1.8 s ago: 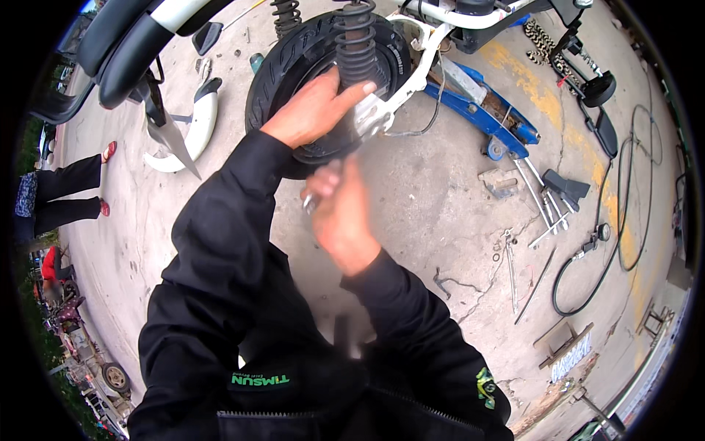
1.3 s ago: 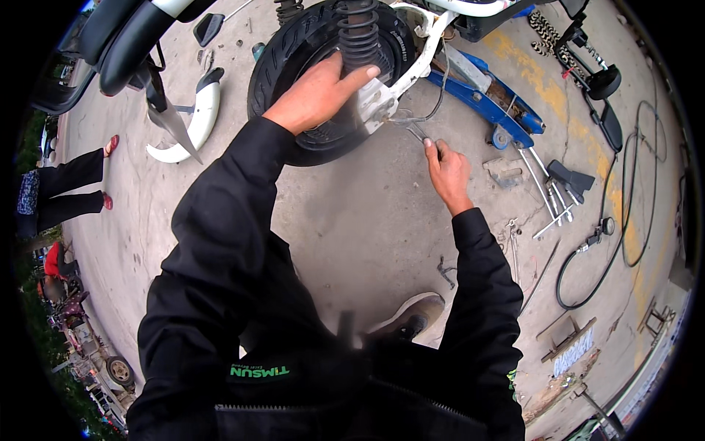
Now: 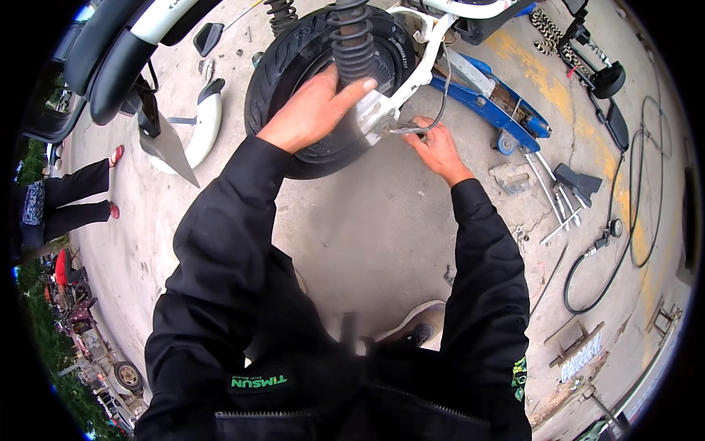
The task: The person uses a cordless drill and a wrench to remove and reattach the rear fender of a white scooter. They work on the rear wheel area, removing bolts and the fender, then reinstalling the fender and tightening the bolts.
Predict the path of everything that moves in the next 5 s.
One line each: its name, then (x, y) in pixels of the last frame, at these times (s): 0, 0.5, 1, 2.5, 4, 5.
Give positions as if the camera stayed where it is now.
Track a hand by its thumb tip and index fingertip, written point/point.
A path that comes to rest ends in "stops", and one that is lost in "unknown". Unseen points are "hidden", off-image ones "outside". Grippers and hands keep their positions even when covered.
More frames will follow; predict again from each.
silver open-end wrench: (412, 127) (341, 174) (422, 150) (338, 157) (333, 180) (427, 113)
right hand: (404, 137)/(411, 128) (367, 159)/(338, 173) (433, 157)/(449, 166) (364, 137)/(345, 143) (358, 157)/(338, 169) (424, 124)/(449, 110)

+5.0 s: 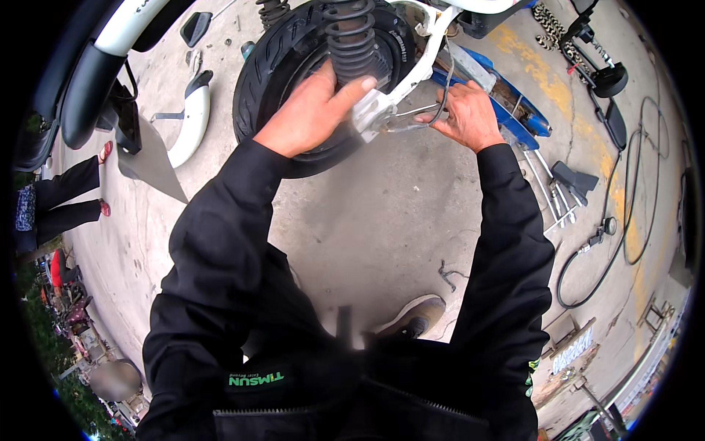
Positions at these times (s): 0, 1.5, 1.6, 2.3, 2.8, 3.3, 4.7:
silver open-end wrench: (424, 109) (479, 194) (478, 192) (425, 82) hidden hidden hidden
left hand: (369, 83)/(363, 67) (130, 254)/(124, 225) (83, 246)/(82, 214) (51, 97)/(48, 88) unknown
right hand: (421, 120)/(448, 107) (488, 206)/(499, 208) (491, 206)/(503, 207) (436, 112)/(448, 118) (435, 84)/(447, 89) (450, 89)/(461, 86) (482, 98)/(493, 97)

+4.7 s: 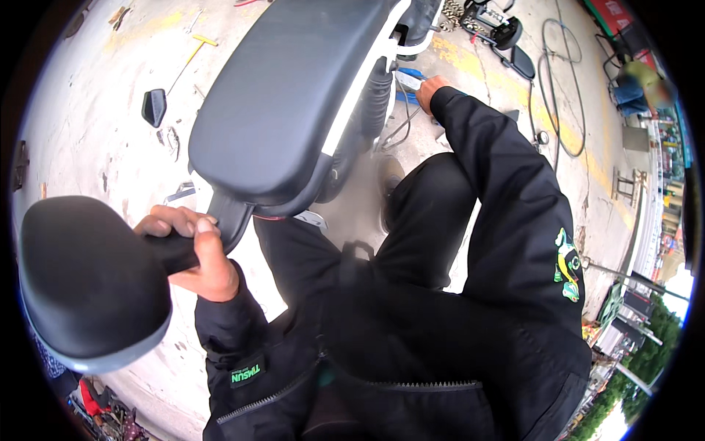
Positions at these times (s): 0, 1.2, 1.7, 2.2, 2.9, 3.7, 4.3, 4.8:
left hand: (201, 223)/(165, 221) (209, 206)/(183, 201) (204, 215)/(171, 215) (211, 220)/(174, 217) (208, 233)/(163, 238) (216, 231)/(180, 225) (215, 235)/(171, 234) (208, 249)/(165, 260)
right hand: (420, 106)/(426, 102) (409, 119)/(410, 116) (405, 104)/(406, 99) (405, 81)/(407, 82) (402, 80)/(406, 77) (400, 77)/(401, 81) (403, 80)/(405, 83) (398, 81)/(400, 84)

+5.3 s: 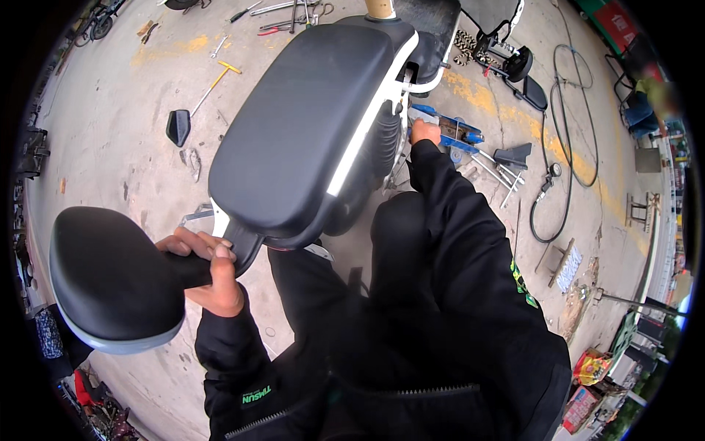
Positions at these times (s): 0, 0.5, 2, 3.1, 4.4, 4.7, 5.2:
silver open-end wrench: hidden (452, 164) (392, 255) stops
thin gray scooter cable: (421, 176) (421, 176) (410, 149) (398, 144) (400, 130) (412, 124) (405, 116)
left hand: (227, 243)/(190, 239) (227, 237)/(198, 233) (397, 171)/(392, 157) (391, 163)/(380, 152) (384, 157)/(368, 151) (396, 152)/(375, 153) (399, 128)/(386, 134)
right hand: (428, 119)/(432, 127) (451, 122)/(453, 130) (400, 156)/(397, 143) (389, 159)/(377, 156) (374, 185)/(387, 164) (385, 177)/(389, 166) (399, 110)/(393, 107)

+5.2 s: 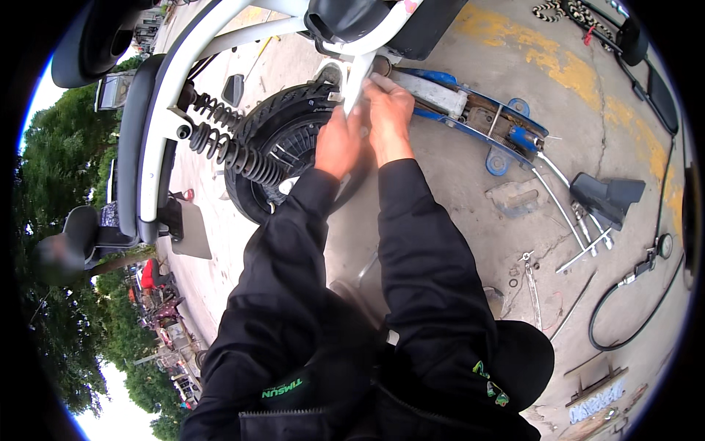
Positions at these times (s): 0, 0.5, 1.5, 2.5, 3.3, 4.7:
white curved scooter fender: (240, 196) (240, 196) (240, 196) (240, 196) (240, 196) (255, 250)
left hand: (358, 107)/(355, 113) (365, 109)/(365, 124) (353, 110)/(341, 110) (344, 170)/(334, 151) (258, 207)/(248, 205) (294, 272)/(299, 261)
right hand: (365, 79)/(371, 75) (368, 84)/(372, 78) (355, 80)/(356, 72) (371, 80)/(372, 72) (354, 261)/(344, 242) (247, 268)/(256, 259)

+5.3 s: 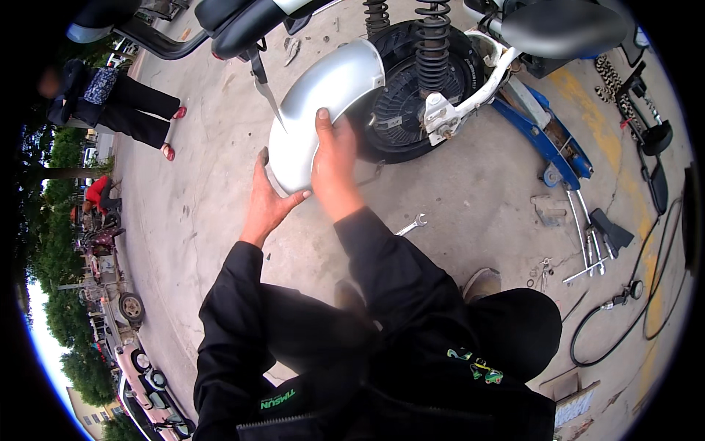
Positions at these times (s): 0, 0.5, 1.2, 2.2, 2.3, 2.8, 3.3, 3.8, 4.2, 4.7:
white curved scooter fender: (308, 105) (327, 63) (362, 72) (354, 66) (360, 69) (372, 48) (377, 50) (390, 75) (381, 150) (399, 139)
left hand: (308, 192)/(268, 151) (330, 143)/(306, 105) (333, 93)/(343, 88) (348, 43)/(349, 38) (343, 35)/(346, 31) (344, 34)/(350, 29) (357, 35)/(363, 32) (393, 58)/(399, 57) (404, 77)/(411, 79) (399, 81)/(407, 87)
right hand: (326, 107)/(317, 102) (391, 55)/(383, 49) (426, 123)/(417, 130) (423, 131)/(439, 136) (425, 133)/(441, 137) (440, 125)/(453, 120) (440, 126)/(454, 124) (491, 43)/(495, 42) (506, 73)/(508, 69) (575, 126)/(579, 124)

